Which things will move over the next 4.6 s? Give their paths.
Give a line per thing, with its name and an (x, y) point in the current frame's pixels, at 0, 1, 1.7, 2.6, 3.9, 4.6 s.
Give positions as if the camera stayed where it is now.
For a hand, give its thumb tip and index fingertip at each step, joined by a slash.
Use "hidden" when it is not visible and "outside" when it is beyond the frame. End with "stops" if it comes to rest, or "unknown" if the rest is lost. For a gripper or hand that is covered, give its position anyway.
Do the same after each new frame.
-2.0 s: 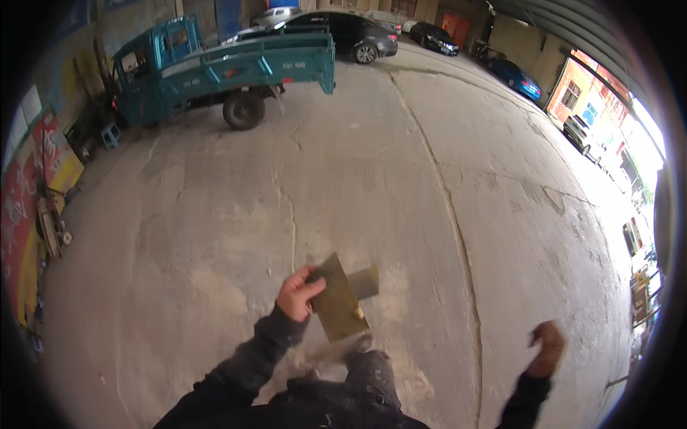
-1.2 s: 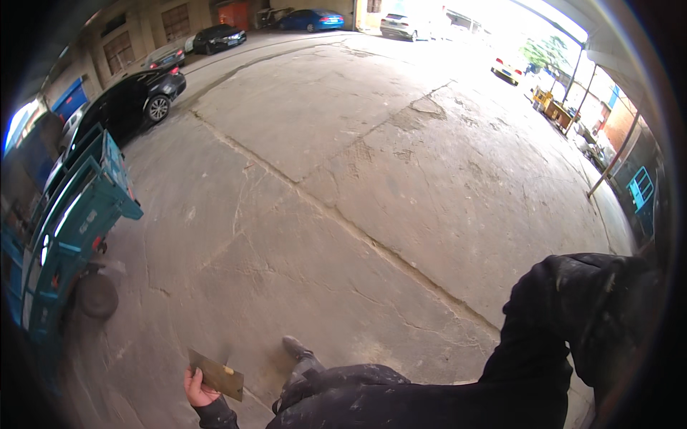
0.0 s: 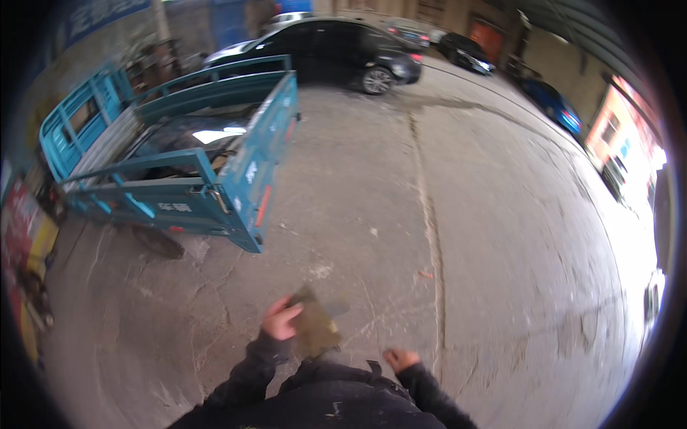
metal putty scraper: (313, 323) (371, 113) (371, 50) (378, 39) (386, 50) (373, 49)
metal putty scraper: hidden (388, 112) (392, 60) (399, 48) (408, 55) (408, 53)
left hand: (300, 311)/(299, 297) (360, 107)/(359, 107) (367, 50)/(363, 49) (375, 38)/(373, 37) (383, 48)/(382, 49) (371, 47)/(369, 48)
right hand: (383, 354)/(386, 352) (397, 111)/(394, 115) (393, 62)/(392, 58) (399, 49)/(398, 46) (411, 54)/(413, 55) (410, 51)/(409, 53)

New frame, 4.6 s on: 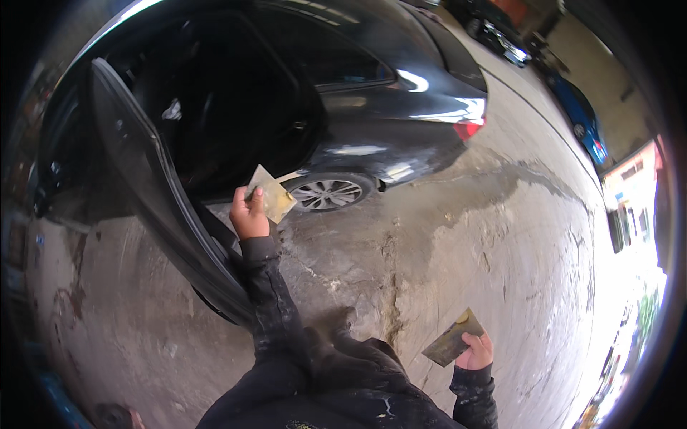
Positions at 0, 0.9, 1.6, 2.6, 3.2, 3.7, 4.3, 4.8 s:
metal putty scraper: (270, 195) (168, 333) (179, 288) (302, 212) (308, 239) (307, 237) (284, 221) (274, 206)
metal putty scraper: (453, 338) (355, 338) (350, 292) (321, 209) (323, 237) (326, 245) (310, 218) (296, 206)
black rear car door: (177, 214) (128, 266) (126, 261) (165, 197) stops
left hand: (259, 188)/(253, 188) (161, 325)/(160, 325) (162, 282)/(165, 280) (290, 205)/(288, 202) (304, 227)/(307, 223) (300, 227)/(301, 221) (276, 227)/(267, 219) (271, 212)/(264, 200)
right hand: (466, 340)/(462, 318) (368, 334)/(359, 309) (365, 282)/(357, 264) (325, 209)/(321, 205) (326, 228)/(324, 233) (327, 234)/(325, 235) (307, 226)/(305, 220) (287, 216)/(286, 205)

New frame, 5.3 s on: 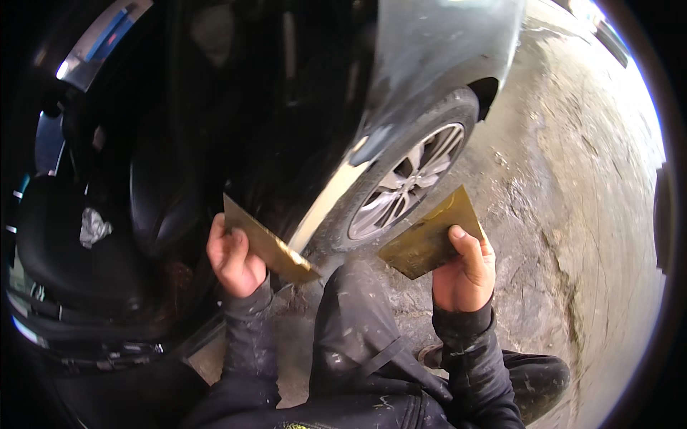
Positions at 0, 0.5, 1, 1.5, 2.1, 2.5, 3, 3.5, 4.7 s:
metal putty scraper: (268, 247) (266, 248) (260, 240) (258, 239) (256, 242) (254, 240) (251, 237) (254, 236) (265, 267)
metal putty scraper: (435, 236) (448, 196) (437, 147) (448, 104) (442, 107) (451, 125) (444, 107) (438, 115) (432, 142)
left hand: (237, 227)/(238, 215) (233, 231)/(238, 218) (233, 222)/(238, 207) (229, 222)/(233, 210) (228, 226)/(230, 209) (226, 220)/(228, 211) (226, 220)/(227, 213) (226, 218)/(230, 206) (236, 245)/(238, 235)
right hand: (455, 234)/(450, 207) (440, 210)/(442, 181) (408, 166)/(415, 136) (421, 142)/(418, 111) (414, 136)/(407, 112) (417, 152)/(417, 132) (416, 133)/(415, 111) (406, 151)/(403, 129) (399, 173)/(397, 155)

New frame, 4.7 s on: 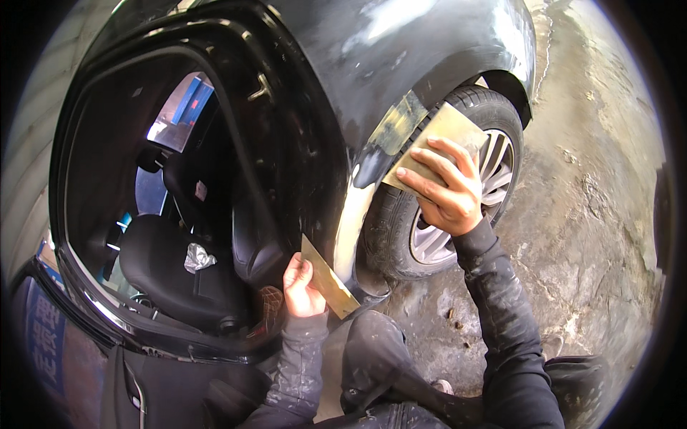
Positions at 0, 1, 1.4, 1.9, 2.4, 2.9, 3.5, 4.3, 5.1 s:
metal putty scraper: (437, 153) (406, 158) (413, 176) (407, 172) (393, 158) (400, 170) (407, 187) (398, 143) (456, 174)
left hand: (303, 262)/(305, 254) (305, 274)/(306, 270) (305, 275)/(306, 268) (302, 276)/(303, 269) (312, 273)/(313, 270) (303, 267)/(308, 258) (309, 273)/(311, 266) (306, 275)/(307, 273) (291, 281)/(294, 275)
right hand: (420, 188)/(401, 172) (392, 199)/(368, 186) (400, 210)/(378, 197) (397, 210)/(371, 200) (387, 204)/(360, 193) (392, 209)/(364, 197) (399, 220)/(373, 208) (385, 177)/(360, 165) (485, 172)/(475, 141)

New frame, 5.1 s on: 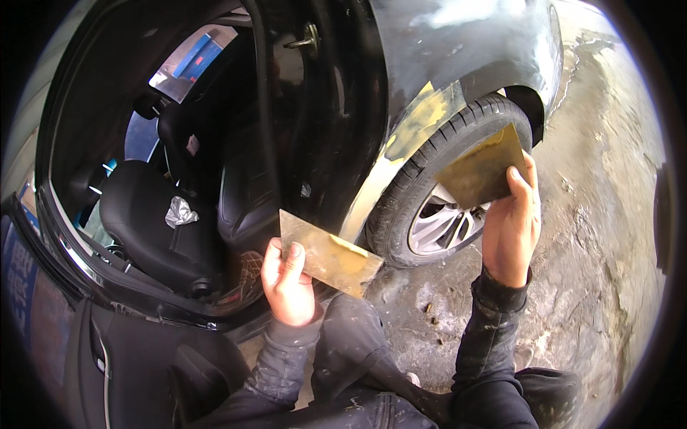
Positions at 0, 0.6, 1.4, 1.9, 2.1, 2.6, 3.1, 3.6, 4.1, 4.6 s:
metal putty scraper: (327, 255) (278, 233) (307, 241) (323, 241) (338, 249) (290, 245) (305, 282) (268, 252) (272, 291) (301, 313)
metal putty scraper: (483, 168) (428, 209) (462, 124) (430, 176) (429, 205) (423, 222) (392, 247) (367, 253) (483, 193) (437, 168)
left hand: (294, 246)/(297, 240) (236, 227)/(241, 224) (271, 234)/(276, 229) (287, 233)/(290, 227) (302, 242)/(305, 238) (253, 258)/(248, 238) (293, 303)/(267, 270) (243, 275)/(242, 263) (248, 303)/(232, 289) (281, 321)/(274, 319)
right hand: (510, 173)/(506, 143) (429, 220)/(415, 198) (445, 143)/(439, 116) (412, 196)/(404, 170) (423, 225)/(411, 195) (441, 228)/(430, 197) (368, 288)/(359, 278) (337, 292)/(327, 262) (506, 194)/(511, 177) (417, 187)/(405, 163)

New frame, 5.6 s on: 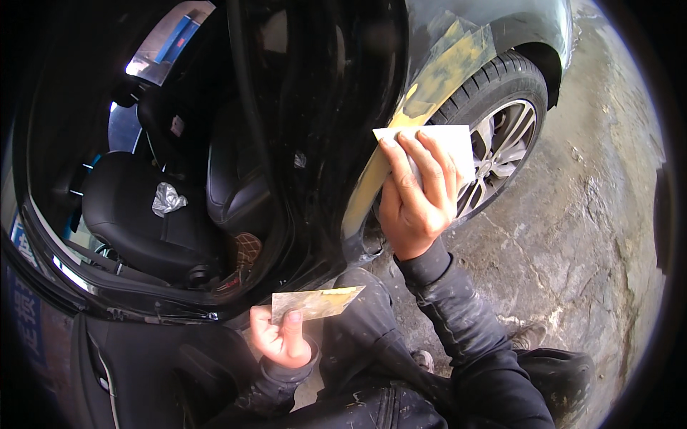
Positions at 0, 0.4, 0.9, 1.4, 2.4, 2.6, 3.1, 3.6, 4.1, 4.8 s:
metal putty scraper: (315, 304) (324, 309) (330, 312) (343, 305) (340, 319) (342, 318) (345, 319) (351, 329) (356, 327) (357, 322)
metal putty scraper: (428, 151) (441, 160) (445, 100) (443, 101) (448, 109) (447, 96) (460, 124) (426, 152) (418, 138) (422, 145)
left hand: (294, 311)/(285, 312) (303, 317)/(293, 316) (311, 320)/(299, 319) (325, 312)/(312, 314) (323, 325)/(308, 329) (326, 323)/(310, 327) (331, 325)/(313, 325) (338, 338)/(319, 334) (343, 334)/(327, 333) (344, 329)/(329, 327)
right hand: (395, 168)/(386, 141) (408, 188)/(392, 171) (426, 155)/(401, 143) (422, 151)/(399, 141) (429, 156)/(400, 142) (428, 149)/(399, 136) (442, 164)/(416, 152) (403, 197)/(377, 187) (404, 187)/(372, 185) (406, 186)/(376, 182)

